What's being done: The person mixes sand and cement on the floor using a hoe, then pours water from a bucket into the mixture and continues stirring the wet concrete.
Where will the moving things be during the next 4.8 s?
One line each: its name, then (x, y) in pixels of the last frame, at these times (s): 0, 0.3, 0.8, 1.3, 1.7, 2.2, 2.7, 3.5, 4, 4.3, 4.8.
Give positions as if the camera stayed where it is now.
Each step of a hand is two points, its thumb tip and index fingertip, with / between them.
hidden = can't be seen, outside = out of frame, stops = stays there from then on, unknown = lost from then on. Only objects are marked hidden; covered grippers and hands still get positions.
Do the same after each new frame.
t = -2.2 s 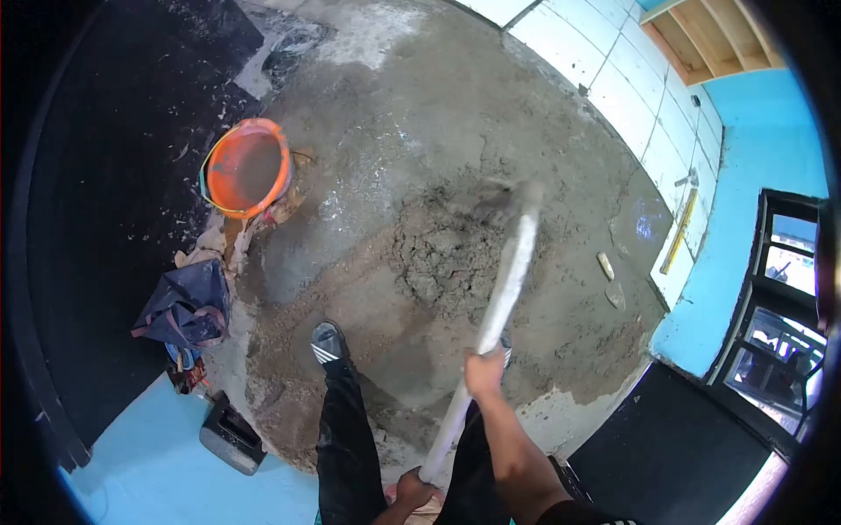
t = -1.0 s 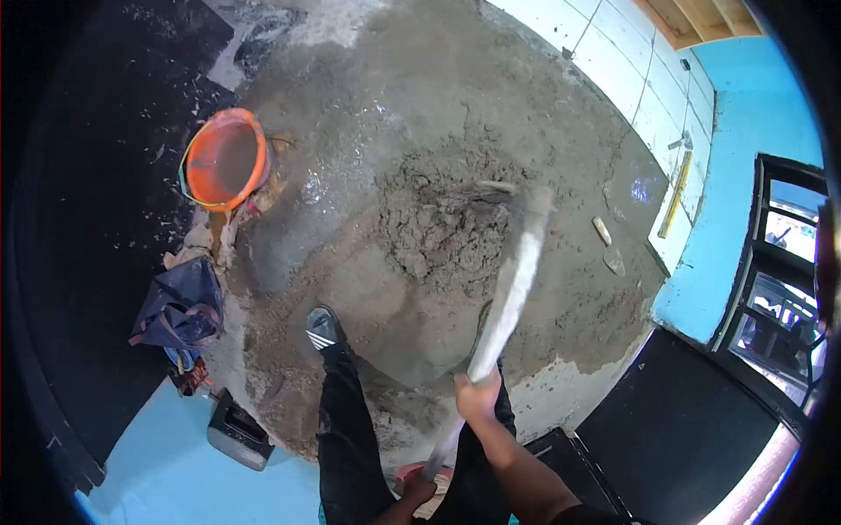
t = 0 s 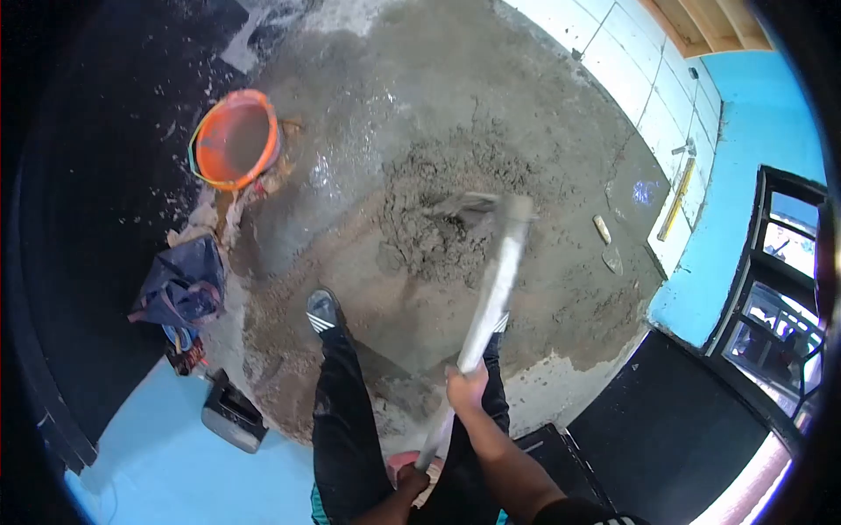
hoe with a long wooden handle: (494, 304) (476, 289) (481, 294) (572, 231) (523, 233) (518, 228) (489, 224) (492, 291) (485, 301) (482, 287) (476, 299)
left hand: (421, 473)/(418, 465) (404, 443)/(401, 436) (411, 454)/(406, 449) (469, 379)/(459, 368) (445, 362)/(435, 351) (442, 406)/(427, 398) (455, 379)/(441, 369) (422, 477)/(418, 469) (415, 463)/(412, 455) (408, 441)/(406, 434) (404, 448)/(402, 441)
right hand: (450, 364)/(463, 354) (449, 324)/(456, 321) (455, 336)/(457, 338) (558, 235)/(555, 239) (506, 238)/(499, 244) (495, 251)/(489, 257) (477, 235)/(474, 244) (455, 346)/(461, 340) (447, 342)/(449, 342) (460, 317)/(462, 318) (453, 331)/(457, 330)

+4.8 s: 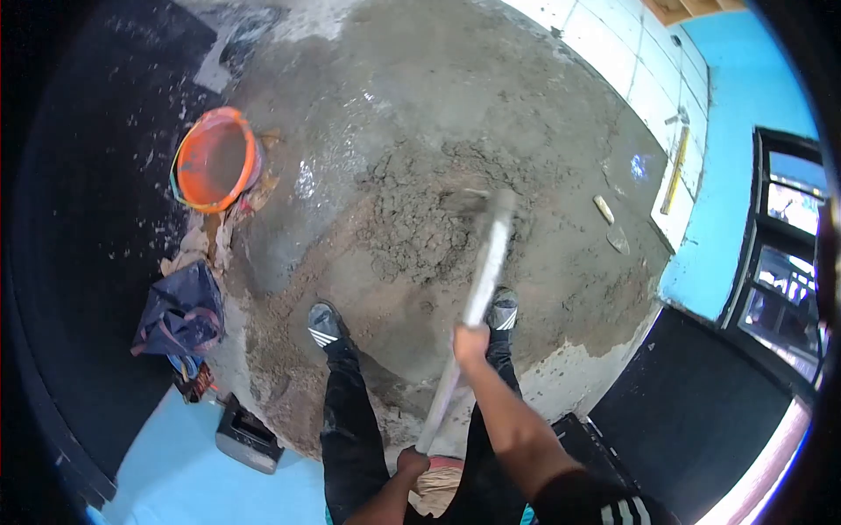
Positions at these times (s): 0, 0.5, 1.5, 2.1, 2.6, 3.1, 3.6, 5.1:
hoe with a long wooden handle: (480, 297) (486, 295) (559, 235) (534, 289) (556, 201) (502, 260) (461, 268) (458, 284)
left hand: (420, 458)/(418, 451) (426, 452)/(415, 449) (476, 321)/(464, 308) (412, 468)/(405, 449) (511, 288)/(500, 278) (437, 431)/(426, 419) (436, 469)/(430, 457) (434, 449)/(423, 443)
right hand: (458, 334)/(462, 332) (470, 327)/(473, 330) (552, 221)/(547, 224) (502, 312)/(502, 312) (556, 178)/(549, 181) (480, 276)/(493, 273) (444, 292)/(447, 290) (442, 304)/(444, 301)

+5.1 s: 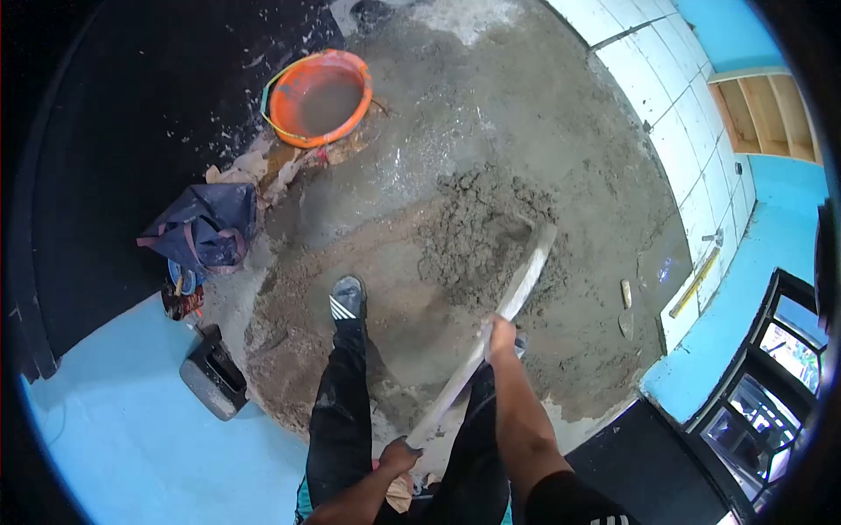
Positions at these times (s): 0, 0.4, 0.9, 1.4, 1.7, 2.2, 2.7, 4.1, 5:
hoe with a long wooden handle: (506, 310) (554, 362) (528, 356) (525, 360) (483, 342) (523, 339) (497, 314) (522, 323) (512, 351)
left hand: (422, 452)/(410, 444) (420, 466)/(409, 458) (413, 470)/(400, 462) (405, 472)/(399, 465) (398, 476)/(389, 470) (413, 458)/(409, 450) (415, 452)/(406, 442) (425, 455)/(420, 446) (416, 481)/(412, 475)
right hand: (490, 321)/(490, 320) (514, 367)/(515, 366) (484, 370)/(492, 366) (472, 378)/(476, 367) (464, 361)/(463, 359) (514, 342)/(511, 342) (487, 318)/(481, 322) (499, 336)/(497, 338) (488, 368)/(492, 365)

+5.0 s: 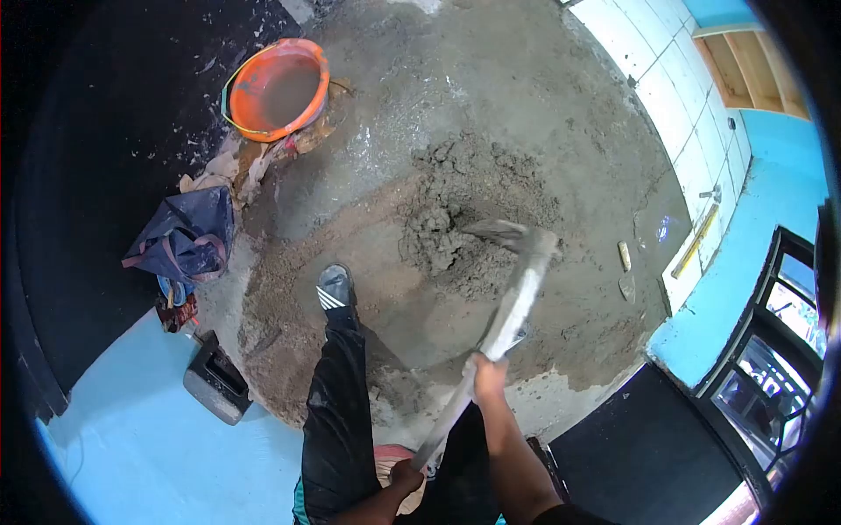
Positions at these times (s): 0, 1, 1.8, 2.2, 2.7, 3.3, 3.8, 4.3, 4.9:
hoe with a long wooden handle: (505, 328) (509, 298) (544, 308) (500, 320) (484, 338) (515, 304) (580, 301) (638, 263) (635, 211)
left hand: (419, 469)/(416, 462) (420, 451)/(416, 444) (430, 448)/(427, 440) (416, 468)/(411, 459) (418, 487)/(414, 483) (422, 444)/(417, 434) (466, 447)/(451, 432) (551, 359)/(544, 351) (254, 133)/(262, 141)
right hand: (477, 350)/(481, 347) (493, 315)/(490, 316) (510, 326)/(512, 321) (479, 342)/(476, 340) (468, 350)/(469, 351) (495, 309)/(493, 310) (575, 291)/(570, 291) (636, 309)/(639, 280) (673, 266)/(662, 250)

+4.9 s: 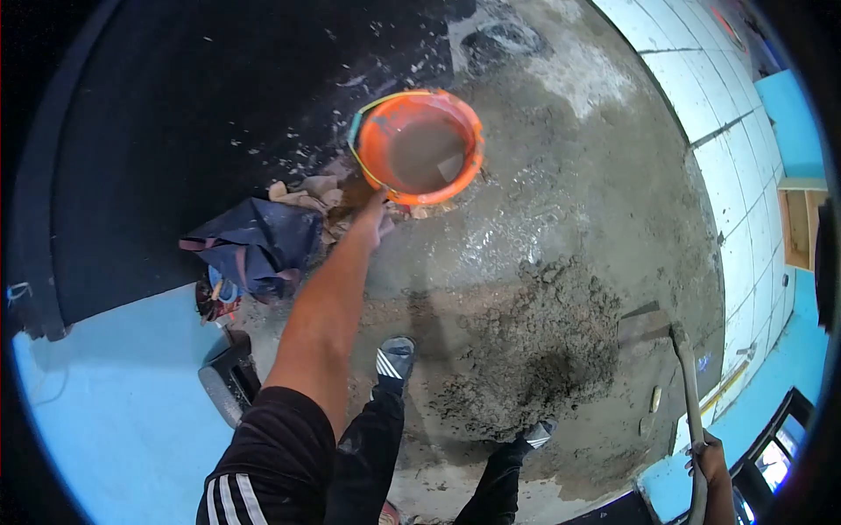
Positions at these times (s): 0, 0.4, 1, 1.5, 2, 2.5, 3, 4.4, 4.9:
hoe with a long wooden handle: (690, 394) (692, 392) (704, 416) (702, 443) (698, 450) (698, 453) stops
orange plastic bucket: (419, 147) (423, 148) (495, 273) (550, 358) (563, 371) (559, 386) (564, 390) (557, 428) (584, 404)
left hand: (385, 189)/(387, 197) (410, 186)/(408, 180) (440, 306)/(437, 288) (503, 388)/(501, 365) (529, 397)/(529, 377) (527, 406)/(527, 388) (534, 409)/(534, 391) (524, 441)/(519, 430) (558, 415)/(555, 399)

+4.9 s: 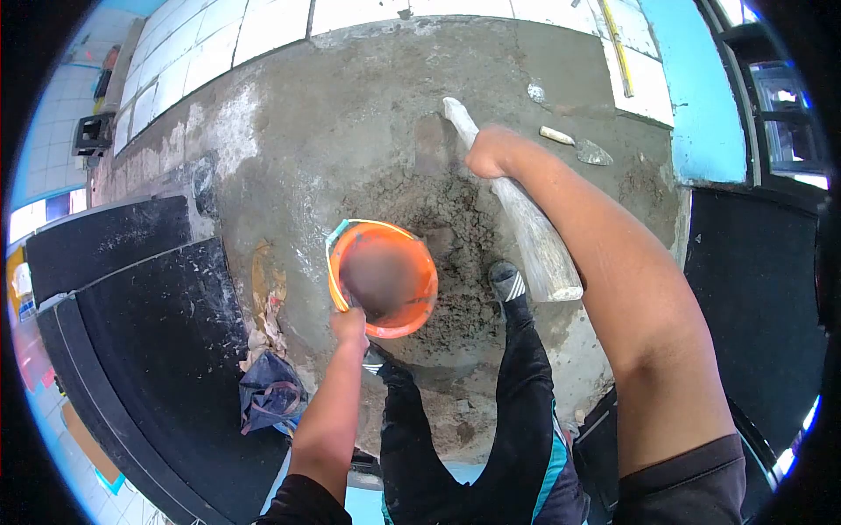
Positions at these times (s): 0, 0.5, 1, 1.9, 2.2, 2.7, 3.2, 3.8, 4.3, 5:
hoe with a long wooden handle: (495, 175) (494, 169) (469, 178) (439, 195) (442, 215) (436, 253) (417, 242) (417, 252) (412, 261) (428, 259)
orange plastic bucket: (382, 278) (345, 277) (266, 300) (251, 311) stops
left hand: (358, 312)/(354, 304) (329, 313)/(324, 304) (281, 336)/(279, 332) (305, 344)/(310, 342) (391, 360)/(402, 358) (446, 411)/(437, 393) (427, 401)/(414, 386) (461, 400)/(447, 389) (467, 423)/(451, 415) (554, 393)/(531, 385)
right hand: (480, 162)/(484, 155) (476, 163)/(483, 157) (468, 191)/(482, 182) (438, 207)/(456, 208) (441, 238)/(460, 236) (431, 304)/(458, 270) (412, 273)/(417, 274) (416, 279)/(423, 273) (409, 306)/(414, 301) (440, 294)/(450, 289)

